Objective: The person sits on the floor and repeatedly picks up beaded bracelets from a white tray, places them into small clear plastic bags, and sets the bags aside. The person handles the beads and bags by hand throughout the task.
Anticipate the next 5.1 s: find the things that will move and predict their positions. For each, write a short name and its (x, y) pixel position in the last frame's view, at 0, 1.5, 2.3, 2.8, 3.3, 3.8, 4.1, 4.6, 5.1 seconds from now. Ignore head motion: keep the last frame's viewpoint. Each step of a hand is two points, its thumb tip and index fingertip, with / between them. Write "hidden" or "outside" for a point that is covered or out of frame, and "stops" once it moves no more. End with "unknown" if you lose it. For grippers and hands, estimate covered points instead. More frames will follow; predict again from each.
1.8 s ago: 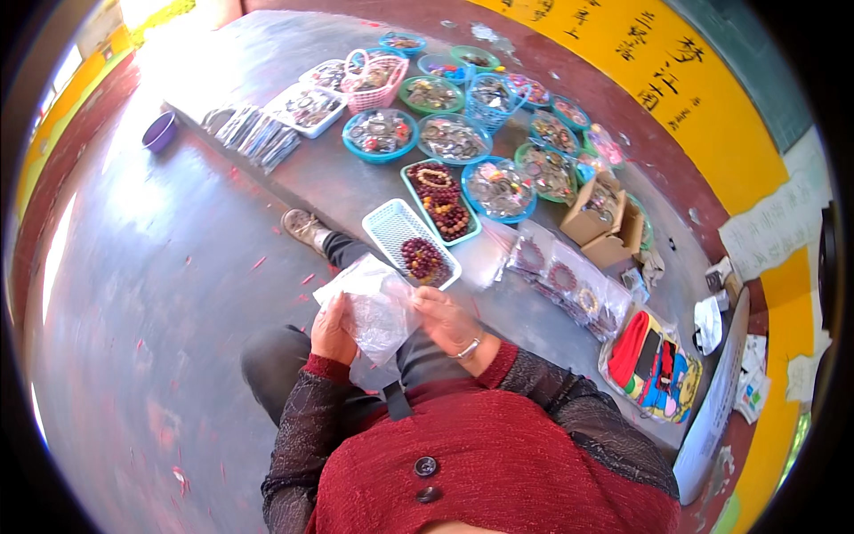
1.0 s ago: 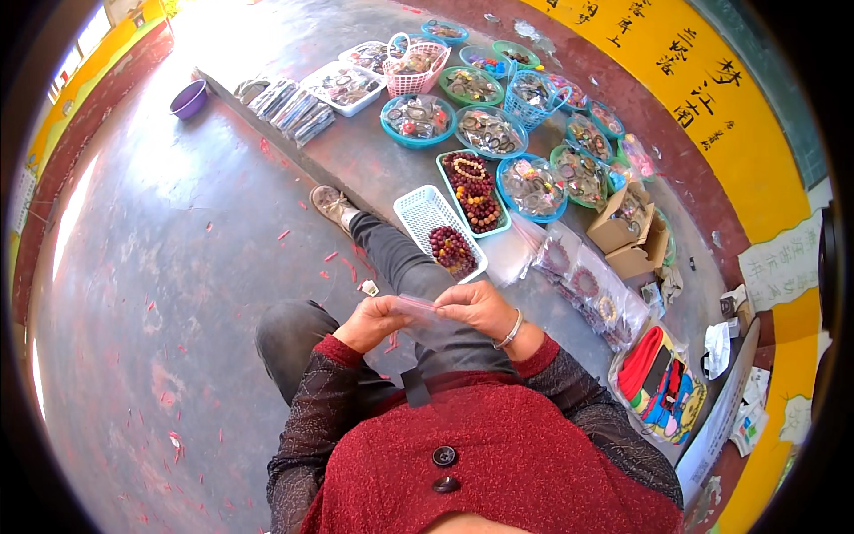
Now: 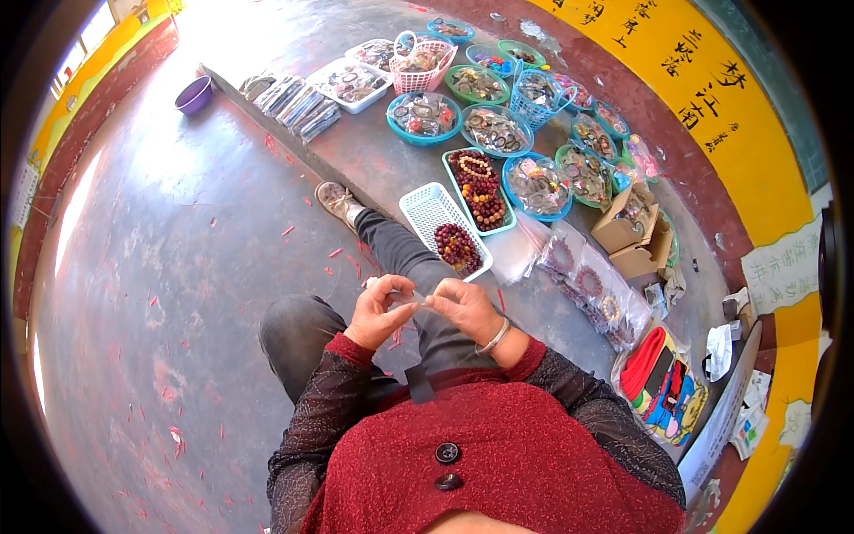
clear zip bag: (411, 304) (404, 310) (413, 302) (393, 277) (392, 275) (393, 286) (399, 287) stops
dark red beaded bracelet: hidden hidden hidden (450, 244) (462, 245) (415, 259) (414, 265) (401, 285) (393, 296)
left hand: (414, 306)/(410, 287) (392, 309)/(396, 303) (393, 291)/(391, 290) (364, 272)/(361, 277) (365, 272)/(362, 276) (376, 279)/(372, 283) (380, 281)/(379, 284) (387, 284)/(389, 282) (380, 279)/(385, 283)
right hand: (427, 303)/(440, 306) (418, 319)/(419, 313) (442, 254)/(438, 252) (465, 251)/(462, 240) (477, 245)/(474, 237) (436, 252)/(431, 236) (431, 265)/(424, 250) (411, 284)/(405, 277) (434, 265)/(424, 253)

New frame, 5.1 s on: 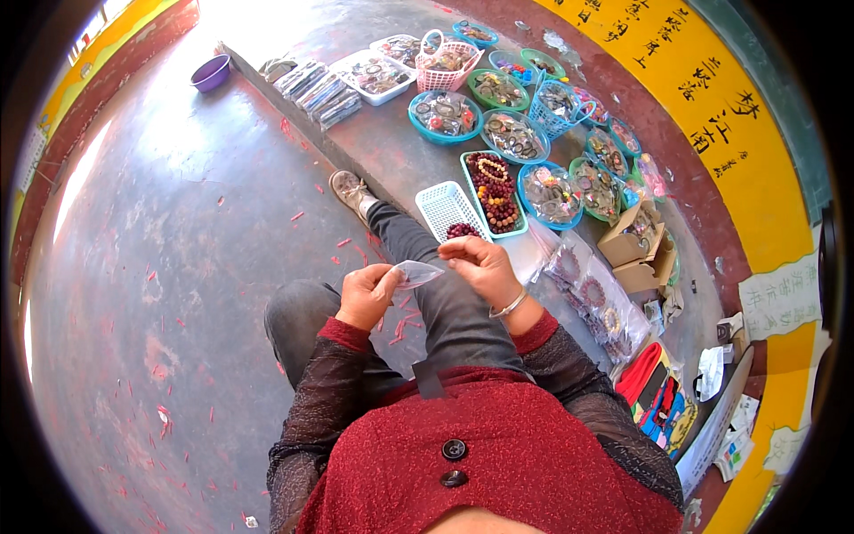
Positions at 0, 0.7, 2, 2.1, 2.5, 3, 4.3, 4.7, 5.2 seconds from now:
clear zip bag: (415, 276) (401, 274) (408, 268) (413, 271) (429, 278) (438, 273) (531, 254) (583, 251) (574, 257)
dark red beaded bracelet: (410, 288) (400, 301) (421, 291) (425, 293) (437, 309) (443, 310) (535, 267) (581, 259) (572, 262)
left hand: (397, 270)/(400, 275) (357, 248)/(376, 248) (405, 272)/(416, 263) (409, 276)/(421, 271) (426, 292)/(439, 294) (421, 288)/(438, 286) (403, 280)/(410, 275) (405, 282)/(412, 280) (412, 284)/(416, 285)
right hand: (452, 261)/(443, 248) (418, 303)/(407, 290) (444, 282)/(434, 272) (450, 272)/(435, 267) (456, 254)/(445, 251) (467, 229)/(451, 234) (543, 271)/(539, 266) (597, 255)/(595, 256) (579, 272)/(574, 275)

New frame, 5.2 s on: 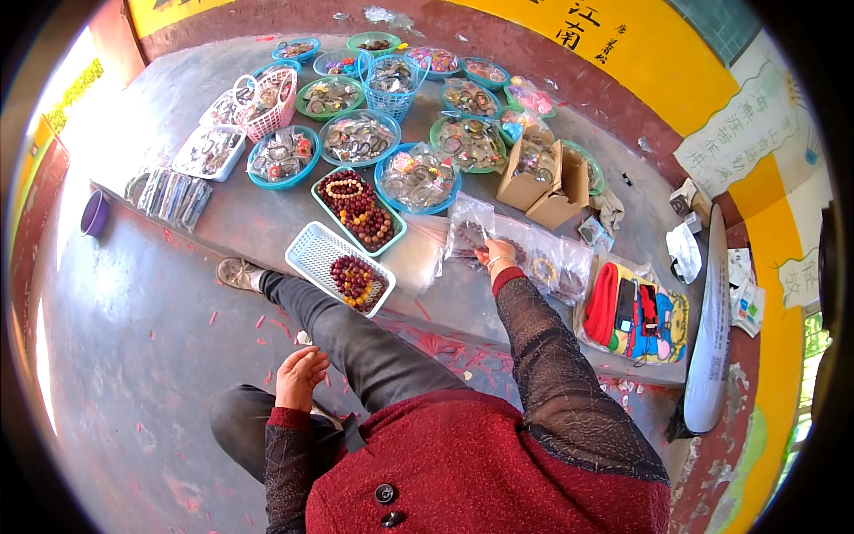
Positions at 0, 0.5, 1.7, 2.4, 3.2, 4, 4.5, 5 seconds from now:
clear zip bag: hidden hidden (391, 284) (300, 363) (309, 355) (309, 371) (311, 363) (308, 361)
left hand: (309, 353)/(315, 349) (309, 354)/(316, 349) (312, 346)/(327, 346) (278, 354)/(292, 345) (283, 362)/(263, 344) (300, 368)/(302, 358) (309, 364)/(306, 361) (304, 362)/(301, 360)
right hand: (488, 237)/(485, 242) (432, 283)/(433, 287) (425, 286)/(421, 285) (346, 350)/(338, 333) (321, 351)/(325, 348) (316, 375)/(316, 370) (319, 368)/(307, 358) (318, 368)/(312, 359)

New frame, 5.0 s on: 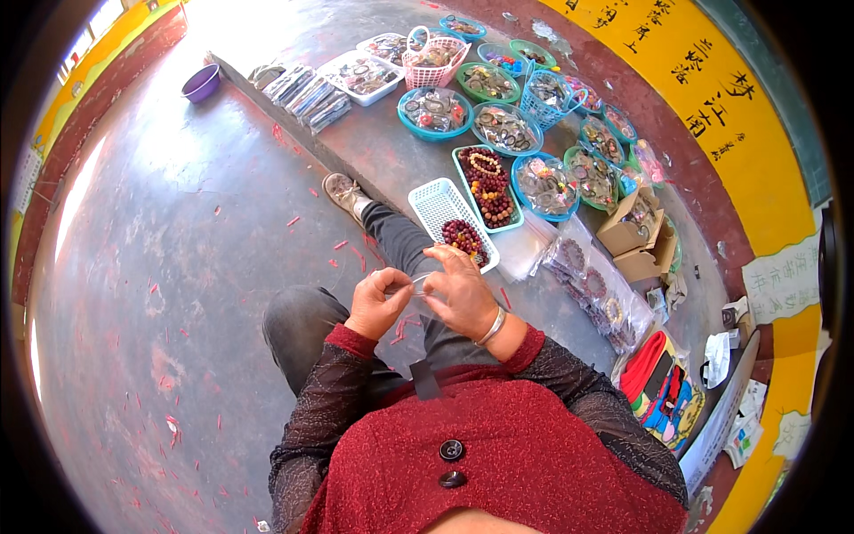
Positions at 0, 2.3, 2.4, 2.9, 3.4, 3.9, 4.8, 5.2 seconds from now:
clear zip bag: (419, 287) (426, 269) (426, 273) (432, 274) (428, 268) (403, 270) stops
left hand: (409, 287)/(406, 285) (381, 263)/(387, 259) (376, 260)/(385, 257) (382, 263)/(393, 256) (373, 258)/(382, 255) (394, 274)/(386, 247) (382, 276)/(380, 271) (384, 272)/(380, 268)
right hand: (429, 297)/(430, 285) (477, 264)/(446, 259) (478, 264)/(446, 258) (474, 278)/(447, 254) (464, 280)/(446, 269) (429, 291)/(418, 282) (451, 262)/(445, 252) (469, 254)/(472, 244)

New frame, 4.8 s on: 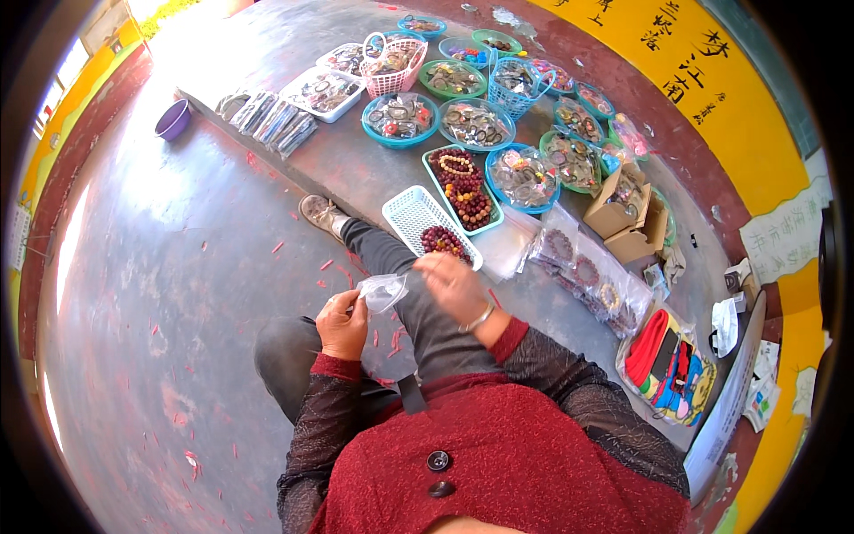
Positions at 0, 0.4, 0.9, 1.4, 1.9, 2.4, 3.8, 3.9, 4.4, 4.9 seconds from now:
clear zip bag: (383, 291) (384, 284) (384, 281) (386, 284) (386, 287) (404, 294) (391, 286) (393, 287) stops
dark red beaded bracelet: hidden (441, 240) (453, 231) (477, 271) (455, 300) (422, 338) (454, 330) (452, 334) (451, 333) (413, 301)
left hand: (361, 298)/(358, 293) (363, 293)/(359, 289) (363, 292)/(360, 288) (364, 294)/(361, 290) (367, 295)/(363, 292) (406, 311)/(410, 312) (367, 297)/(364, 296) (369, 298)/(366, 297) (374, 297)/(369, 296) (385, 302)/(379, 300)
right hand: (427, 276)/(420, 266) (453, 258)/(456, 248) (454, 229)/(458, 223) (498, 239)/(470, 250) (458, 279)/(445, 275) (436, 349)/(419, 325) (453, 351)/(443, 334) (464, 339)/(449, 321) (467, 337)/(456, 317) (422, 310)/(414, 290)

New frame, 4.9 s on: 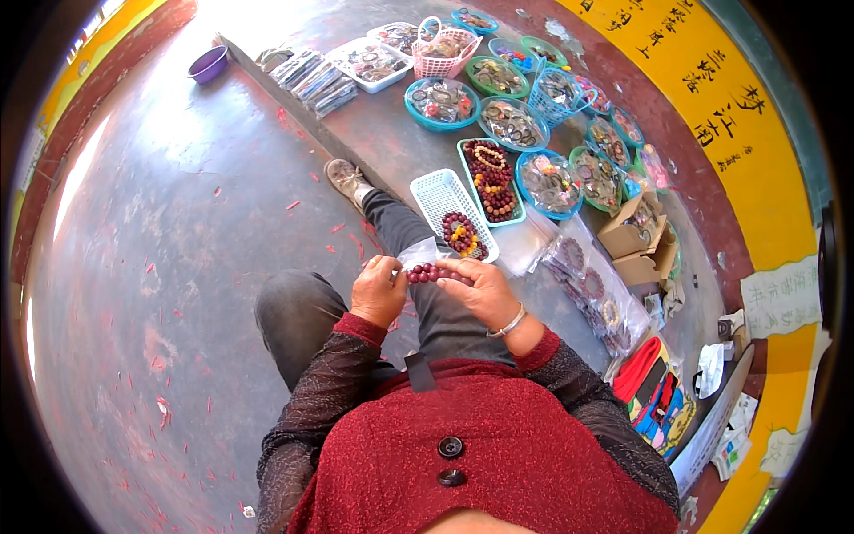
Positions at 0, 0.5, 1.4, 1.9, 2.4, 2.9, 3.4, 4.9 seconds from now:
clear zip bag: (419, 258) (418, 261) (421, 275) (416, 273) (434, 268) (416, 241) (421, 247) (591, 287)
dark red beaded bracelet: (435, 274) (428, 274) (427, 280) (427, 284) (438, 299) (430, 278) (434, 285) (587, 293)
left hand: (402, 272)/(397, 269) (411, 275)/(407, 274) (405, 276)/(408, 280) (361, 246)/(398, 251) (428, 310)/(442, 294) (415, 276)/(426, 269) (413, 272)/(423, 272) (395, 261)/(405, 271)
right hand: (442, 284)/(437, 263) (427, 278)/(433, 272) (446, 288)/(437, 245) (437, 269)/(420, 273) (474, 226)/(457, 226) (455, 263)/(440, 257) (454, 276)/(445, 269) (600, 291)/(598, 292)

